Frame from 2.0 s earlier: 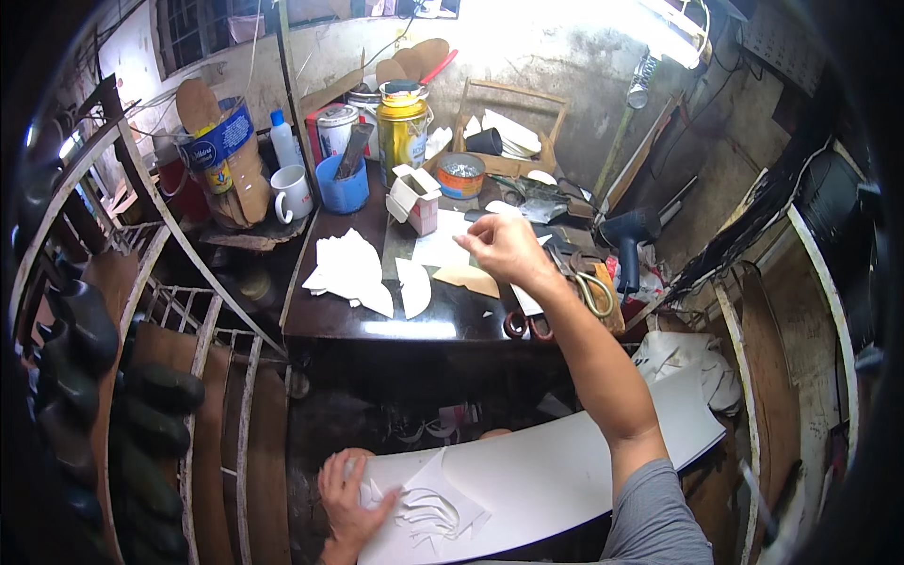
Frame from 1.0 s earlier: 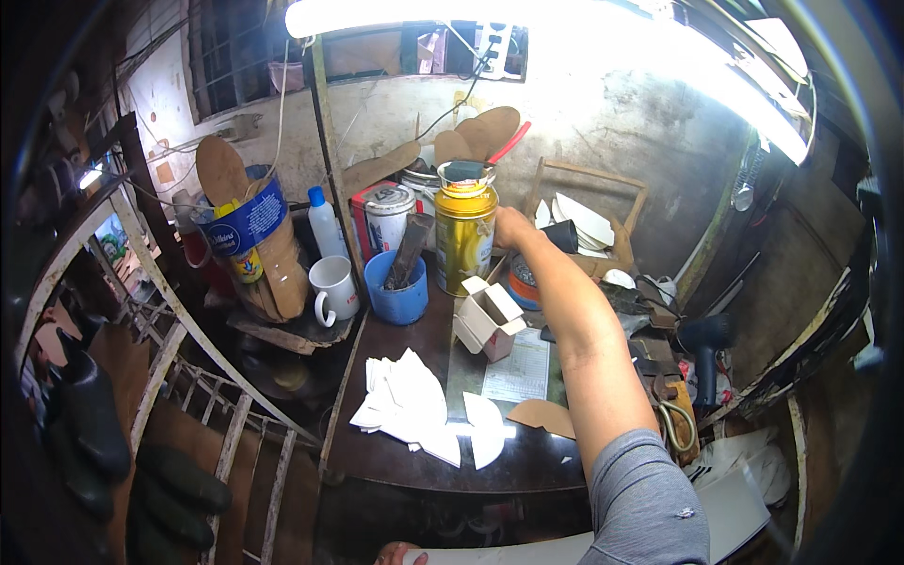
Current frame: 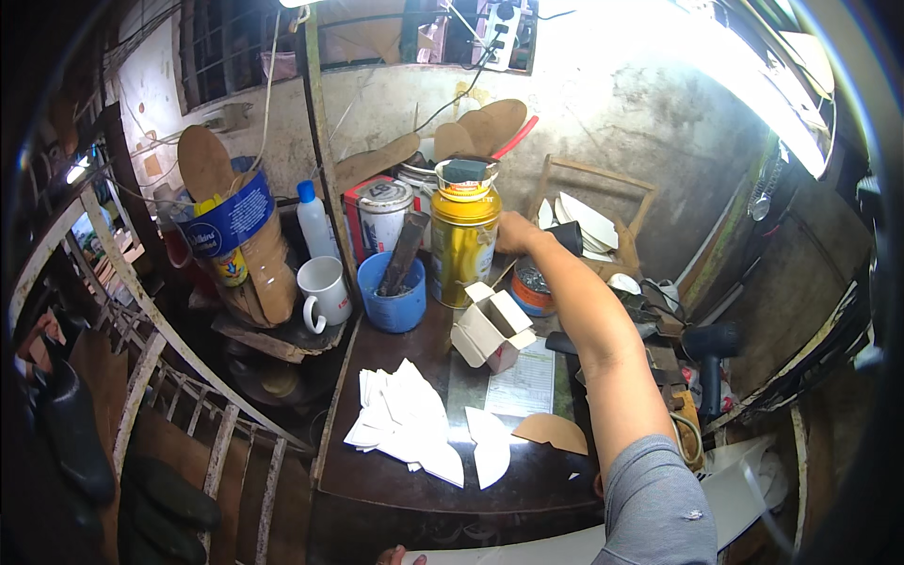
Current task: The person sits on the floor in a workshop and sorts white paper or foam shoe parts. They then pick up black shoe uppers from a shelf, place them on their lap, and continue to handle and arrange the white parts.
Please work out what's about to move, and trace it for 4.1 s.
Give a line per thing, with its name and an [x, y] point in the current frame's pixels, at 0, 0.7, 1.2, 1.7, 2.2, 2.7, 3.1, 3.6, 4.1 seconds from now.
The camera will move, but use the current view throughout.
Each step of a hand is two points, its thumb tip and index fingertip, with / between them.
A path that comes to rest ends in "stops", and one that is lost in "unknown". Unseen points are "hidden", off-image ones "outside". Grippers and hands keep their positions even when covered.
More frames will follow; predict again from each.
bunch of long white strips: hidden [615, 226] outside outside outside outside outside outside [245, 561]
single long white strip: hidden hidden hidden hidden outside outside outside [577, 320] [591, 328]
left hand: outside/[424, 559] outside outside outside outside outside outside outside [240, 552]/[226, 551]
right hand: [491, 243]/[488, 231] [603, 235]/[599, 218] outside outside outside outside outside [574, 505]/[551, 483] outside

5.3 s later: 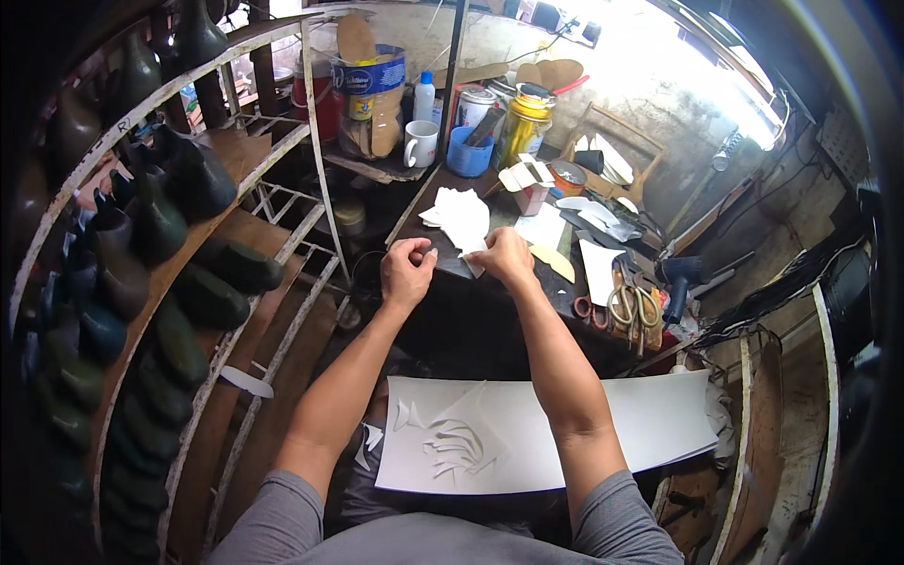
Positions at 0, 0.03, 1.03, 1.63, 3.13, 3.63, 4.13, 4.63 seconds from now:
small stack of white half-round pieces: [475, 260] [475, 261] [447, 412] [443, 415] [379, 406] [390, 402] [376, 419] [393, 419]
thick stack of white half-round pieces: [468, 222] [468, 222] [468, 222] [468, 222] [473, 220] [511, 275] [456, 423] [457, 426]
left hand: [436, 250]/[426, 243] [435, 250]/[426, 245] [434, 399]/[435, 396] [430, 409]/[432, 400] [374, 392]/[383, 385] [389, 392]/[396, 385] [387, 401]/[404, 408] [431, 425]/[421, 420]
right hand: [472, 258]/[490, 248] [471, 257]/[490, 250] [454, 420]/[447, 409] [457, 421]/[446, 415] [465, 228]/[495, 223] [504, 289]/[494, 272] [465, 434]/[446, 413] [440, 445]/[444, 422]

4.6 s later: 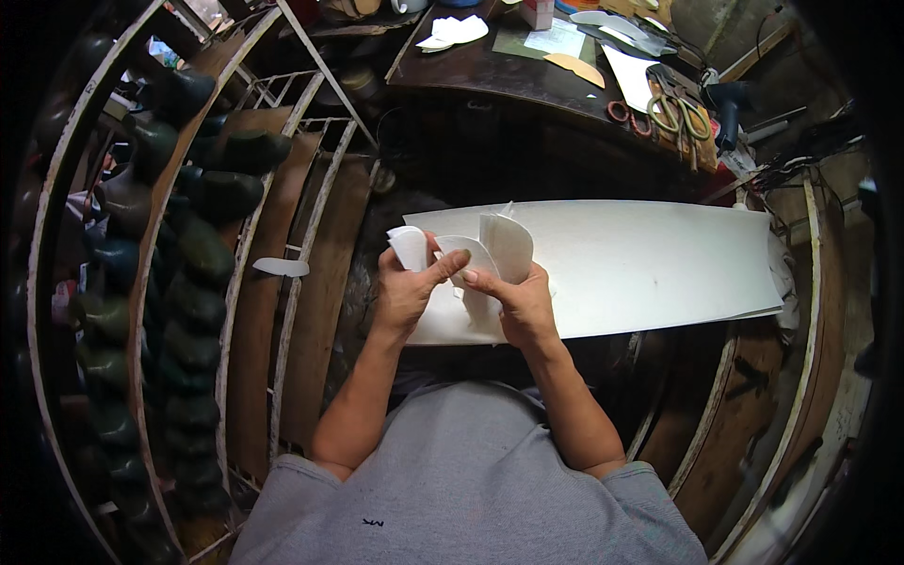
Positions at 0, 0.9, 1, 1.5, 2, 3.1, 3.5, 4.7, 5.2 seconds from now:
small stack of white half-round pieces: [410, 249] [374, 231] [402, 237] [403, 249] [420, 251] [411, 239] [437, 254] [419, 252] [283, 311]
thick stack of white half-round pieces: [492, 254] [491, 254] [490, 258] [513, 248] [508, 252] [507, 246] [497, 250] [439, 247] [288, 313]
left hand: [456, 251]/[447, 250] [412, 225]/[408, 223] [436, 234]/[423, 225] [418, 224]/[419, 208] [456, 240]/[456, 241] [451, 233]/[449, 232] [468, 237]/[458, 245] [445, 240]/[456, 232] [279, 299]/[286, 293]
right hand: [471, 276]/[477, 252] [477, 267]/[480, 253] [475, 269]/[477, 255] [494, 254]/[497, 253] [492, 266]/[492, 255] [505, 257]/[483, 262] [491, 268]/[477, 278] [450, 276]/[455, 308] [461, 292]/[471, 308]

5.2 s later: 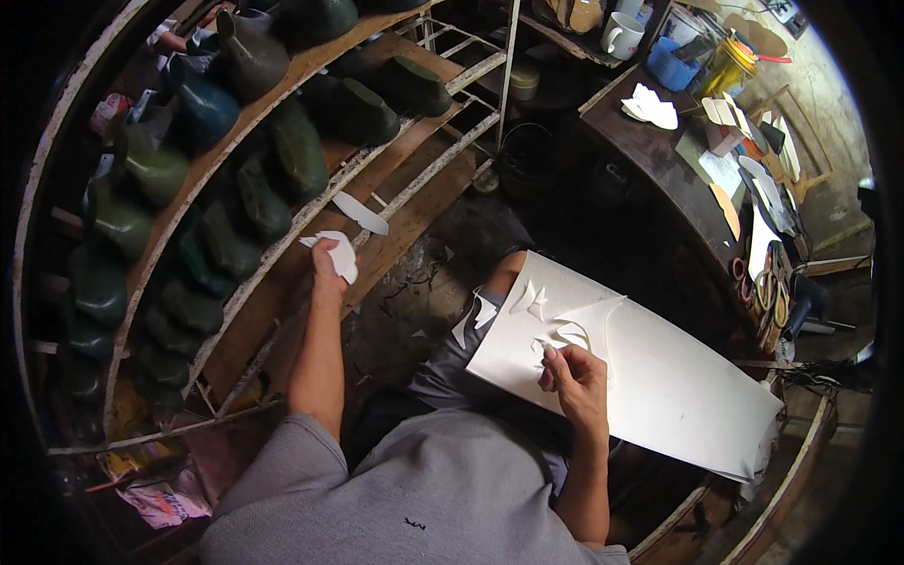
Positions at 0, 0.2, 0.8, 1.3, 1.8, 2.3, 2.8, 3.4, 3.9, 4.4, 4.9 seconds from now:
large white sheet: [629, 362] [629, 362] [629, 362] [637, 386] [642, 372] [639, 382] [645, 386] [634, 398] [717, 435] [602, 440] [612, 428]
angular white sheet offcut: [761, 240] [761, 240] [761, 240] [761, 240] [761, 240] [769, 215] [773, 250] stops
left hand: [336, 240]/[344, 236] [329, 229]/[328, 228] [329, 244]/[316, 249] [576, 278]/[575, 243] [614, 325]/[600, 293] [591, 310]/[586, 279] [600, 301]/[592, 268] [604, 347]/[590, 332] [513, 240]/[494, 230] [639, 287]/[625, 264] [668, 332]/[705, 313]
right hand: [547, 350]/[542, 366] [547, 350]/[543, 366] [691, 267]/[687, 271] [711, 453]/[691, 463] [731, 429]/[732, 433] [771, 230]/[772, 234] [736, 256]/[741, 263] [673, 462]/[668, 443] [635, 432]/[645, 410] [568, 460]/[554, 437] [579, 441]/[576, 429]

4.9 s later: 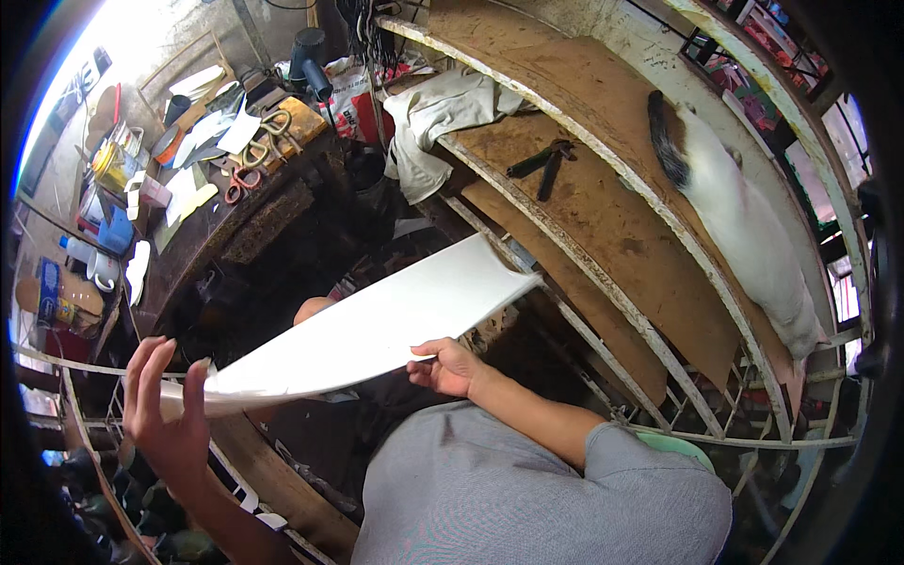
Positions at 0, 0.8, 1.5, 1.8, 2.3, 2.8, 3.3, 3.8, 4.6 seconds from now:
large white sheet: [381, 325] [513, 298] [529, 282] stops
left hand: [192, 369]/[166, 347] [290, 427]/[271, 413] [290, 361]/[280, 364] [288, 361]/[282, 361] [284, 361]/[273, 362] [282, 360]/[274, 361] [276, 357]/[270, 357] stops
right hand: [413, 347]/[406, 347] [535, 331]/[528, 329] [320, 441]/[307, 433] [278, 520]/[268, 505] [273, 545]/[257, 511] [274, 546]/[259, 510] [269, 546]/[261, 514] [265, 548]/[268, 518] unknown

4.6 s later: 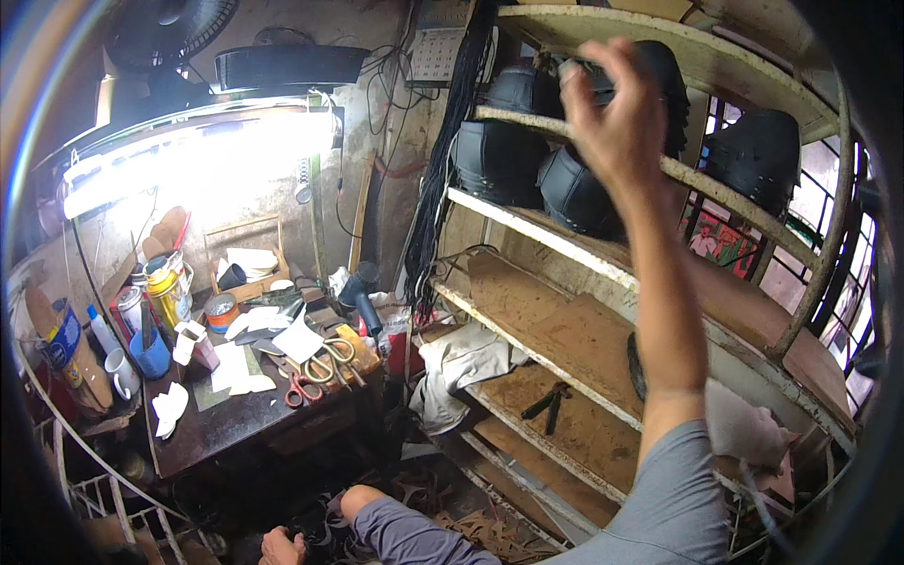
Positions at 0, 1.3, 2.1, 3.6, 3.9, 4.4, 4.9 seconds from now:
stack of black shoe uppers: [657, 96] outside [245, 544] outside outside outside outside
white triangular toe piece: hidden hidden hidden [286, 523] [318, 560] stops
left hand: [302, 539]/[288, 537] outside outside outside/[272, 560] outside/[277, 563] outside/[272, 562] outside/[274, 561]
right hand: [569, 86]/[585, 60] [333, 544]/[318, 553] [280, 416]/[291, 418] [294, 494]/[276, 475] [324, 547]/[315, 532] [323, 540]/[319, 516] [324, 544]/[321, 537]

